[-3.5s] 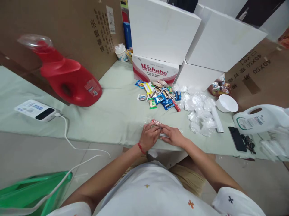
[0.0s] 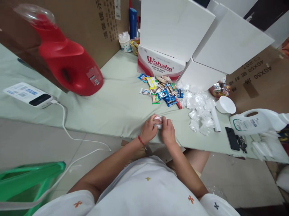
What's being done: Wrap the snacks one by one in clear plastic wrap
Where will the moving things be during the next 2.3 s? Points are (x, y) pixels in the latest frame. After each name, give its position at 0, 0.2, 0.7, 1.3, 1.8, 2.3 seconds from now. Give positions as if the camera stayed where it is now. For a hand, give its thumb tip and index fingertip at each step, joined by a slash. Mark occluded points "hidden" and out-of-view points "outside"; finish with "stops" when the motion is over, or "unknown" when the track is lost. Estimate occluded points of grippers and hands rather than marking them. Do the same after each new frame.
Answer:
red snack packet in clear plastic wrap: (158, 121) (158, 121) (159, 123) (163, 122) (162, 120) (168, 119)
left hand: (155, 127)/(160, 117) (155, 127)/(157, 115) (154, 129)/(162, 121) (161, 127)/(165, 120) (162, 127)/(165, 120) (167, 122)/(168, 118)
right hand: (163, 124)/(161, 120) (157, 128)/(159, 120) (160, 127)/(160, 118) (176, 125)/(171, 119) (164, 136)/(161, 120) (179, 131)/(178, 118)

